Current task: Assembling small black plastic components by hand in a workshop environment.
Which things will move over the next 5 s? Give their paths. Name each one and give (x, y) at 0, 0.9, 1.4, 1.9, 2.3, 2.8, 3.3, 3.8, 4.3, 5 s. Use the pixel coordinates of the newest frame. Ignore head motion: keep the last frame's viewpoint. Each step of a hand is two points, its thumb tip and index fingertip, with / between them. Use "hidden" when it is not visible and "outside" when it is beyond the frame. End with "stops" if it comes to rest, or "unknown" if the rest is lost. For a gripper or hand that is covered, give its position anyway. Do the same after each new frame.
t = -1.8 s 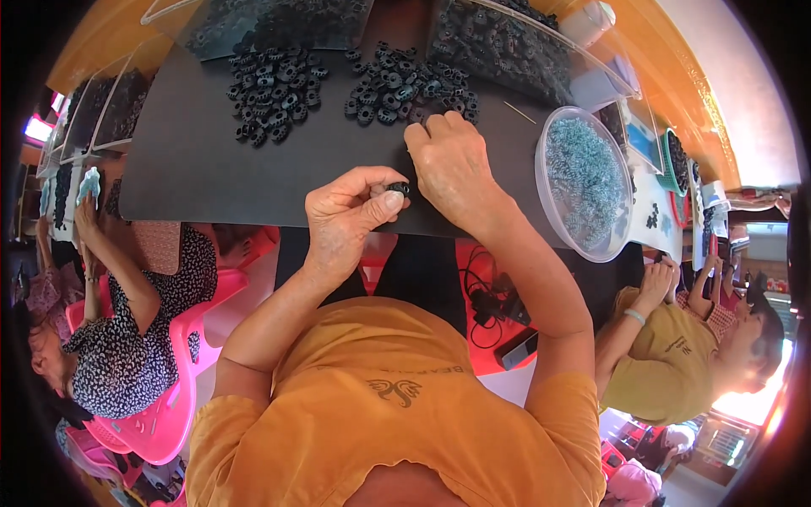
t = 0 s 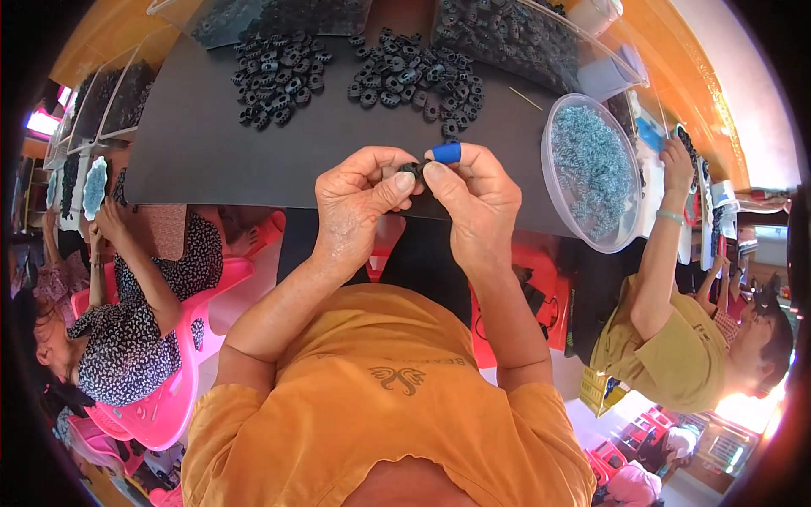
black oval plastic housing: (408, 171) (399, 185) (391, 201) (389, 202) (384, 200) (383, 211) (387, 211) (381, 189) hidden hidden
small black plastic insert: (423, 167) (414, 184) (407, 200) (406, 203) (402, 201) (397, 211) (401, 210) (394, 190) hidden hidden
left hand: (411, 173)/(413, 160) (407, 191)/(408, 179) (402, 205)/(401, 191) (395, 208)/(397, 189) (386, 207)/(389, 188) (390, 217)/(390, 202) (394, 217)/(396, 205) (386, 192)/(388, 184) (373, 158)/(380, 146) (377, 163)/(391, 150)
right hand: (436, 167)/(436, 153) (419, 186)/(434, 181) (410, 202)/(426, 197) (410, 206)/(426, 203) (406, 205)/(422, 199) (404, 215)/(417, 208) (406, 213)/(421, 207) (403, 194)/(412, 187) (441, 167)/(448, 158) (481, 161)/(490, 151)

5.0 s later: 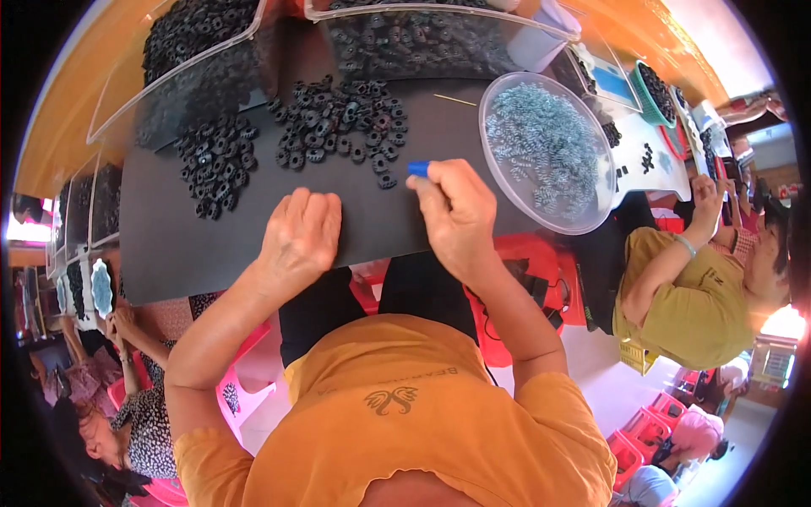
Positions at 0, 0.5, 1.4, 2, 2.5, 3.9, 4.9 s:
black oval plastic housing: hidden hidden (379, 190) (387, 221) (390, 228) hidden (363, 220)
left hand: (324, 219)/(330, 205) outside (385, 196)/(388, 178) (389, 229)/(391, 214) (395, 236)/(398, 219) unknown
right hand: (418, 187)/(421, 176) (384, 191)/(390, 178) (456, 205)/(463, 205) (515, 176)/(525, 175) (442, 218)/(453, 203) (392, 164)/(393, 159) (386, 155)/(382, 148)

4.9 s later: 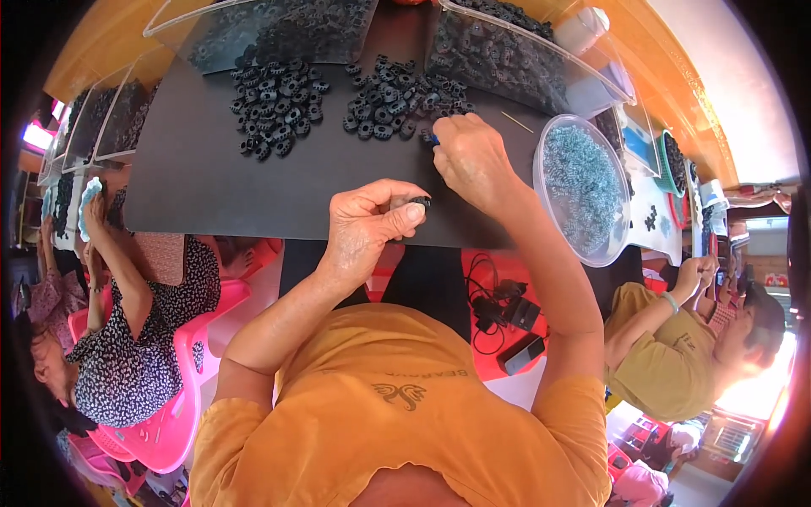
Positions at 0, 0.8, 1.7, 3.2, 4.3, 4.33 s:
left hand: (420, 208)/(422, 196) (413, 202)/(417, 194) (410, 204)/(412, 195) (406, 209)/(413, 201) (398, 192)/(403, 187) (400, 195)/(405, 190)
right hand: (445, 150)/(445, 143) (432, 187)/(429, 179) (427, 199)/(431, 185) (418, 213)/(432, 217) (437, 205)/(437, 191) (437, 207)/(435, 190)

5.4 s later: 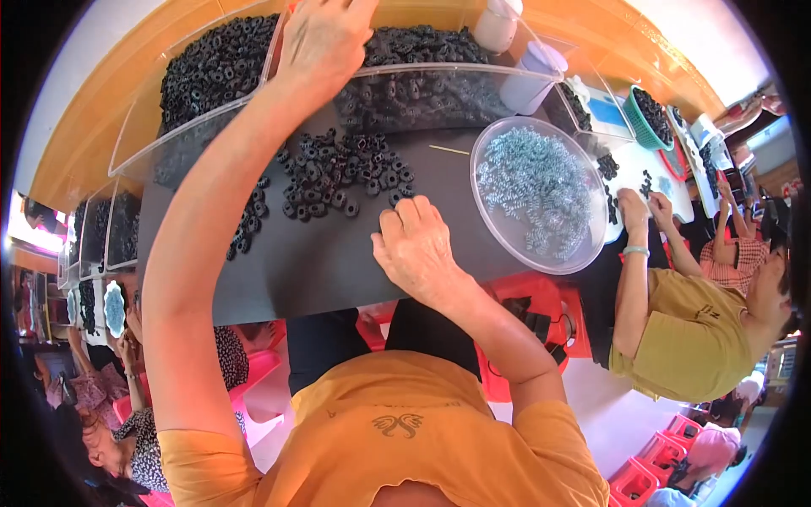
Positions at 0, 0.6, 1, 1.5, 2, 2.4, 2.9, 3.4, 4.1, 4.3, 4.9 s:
black oval plastic housing: hidden hidden (378, 250) (390, 267) (395, 264) (384, 257) (380, 217) (376, 183) (364, 230) (362, 239) (358, 264)
small metal spring: hidden hidden hidden hidden hidden (415, 265) (397, 234) (389, 231) (378, 228) (372, 237) hidden
left hand: (360, 26)/outside (391, 243)/(394, 237) (384, 255)/(384, 248) (394, 274)/(393, 257) (398, 271)/(401, 253) (382, 254)/(386, 244) (382, 216)/(380, 209) (381, 190)/(375, 176) (361, 232)/(362, 219) (360, 242)/(360, 230) (357, 266)/(360, 252)
right hand: (382, 238)/(390, 232) (392, 257)/(401, 233) (515, 230)/(517, 227) (523, 215)/(526, 214) (541, 211)/(544, 200) (432, 263)/(435, 252) (409, 231)/(413, 223) (414, 206)/(418, 199) (389, 231)/(392, 221) (385, 242)/(386, 233) (368, 260)/(375, 258)

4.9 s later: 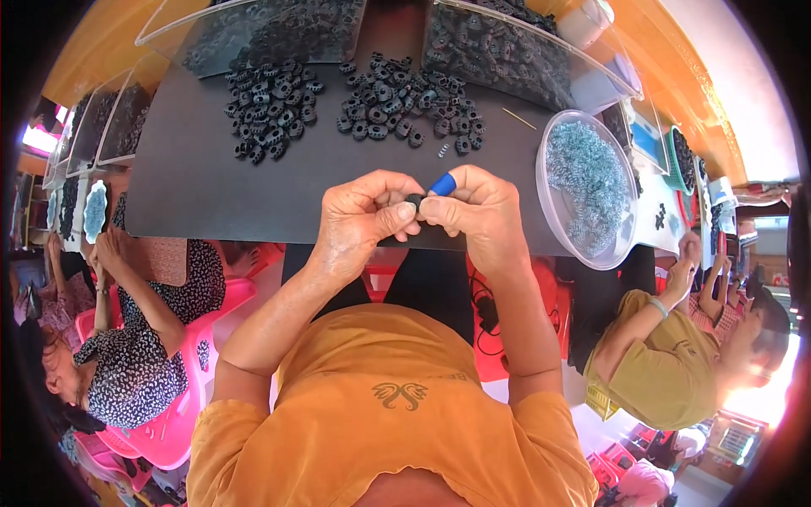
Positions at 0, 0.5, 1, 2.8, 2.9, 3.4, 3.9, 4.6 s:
black oval plastic housing: (413, 202) (369, 182) (357, 173) (346, 173) (349, 171) (375, 186) (393, 201) (401, 221)
small black plastic insert: hidden hidden hidden hidden hidden hidden (408, 199) (412, 218)
left hand: (411, 203)/(416, 190) (371, 188)/(368, 175) (361, 178)/(357, 167) (350, 179)/(348, 166) (349, 176)/(347, 164) (373, 188)/(374, 177) (392, 205)/(394, 190) (402, 227)/(404, 212)
right hand: (429, 200)/(434, 200) (397, 126)/(395, 114) (403, 134)/(386, 119) (407, 137)/(403, 128) (407, 136)/(402, 127) (409, 174)/(401, 160) (416, 198)/(418, 186) (423, 217)/(422, 207)

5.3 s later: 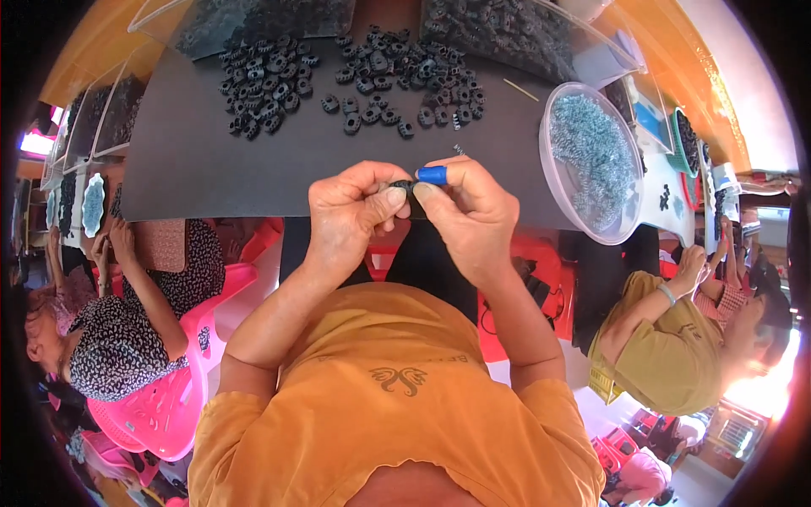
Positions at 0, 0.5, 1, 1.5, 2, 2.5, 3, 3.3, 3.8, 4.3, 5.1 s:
black oval plastic housing: hidden hidden hidden hidden hidden hidden hidden hidden (423, 154) (409, 173) (400, 185)
left hand: (403, 190)/(407, 181) (402, 196)/(405, 188) (396, 178)/(401, 172) (392, 169)/(394, 162) (406, 176)/(412, 160) (418, 150)/(418, 139) outside (391, 140)/(413, 129) (420, 162)/(432, 146) (410, 186)/(414, 167) (405, 196)/(404, 181)
right hand: (421, 190)/(430, 183) (418, 193)/(428, 192) (420, 185)/(428, 175) (473, 179)/(477, 165) (467, 155)/(473, 146) (460, 162)/(469, 163) (466, 156)/(479, 154) (471, 154)/(480, 150) (466, 166)/(475, 155) (433, 182)/(437, 170) (417, 181)/(421, 179)

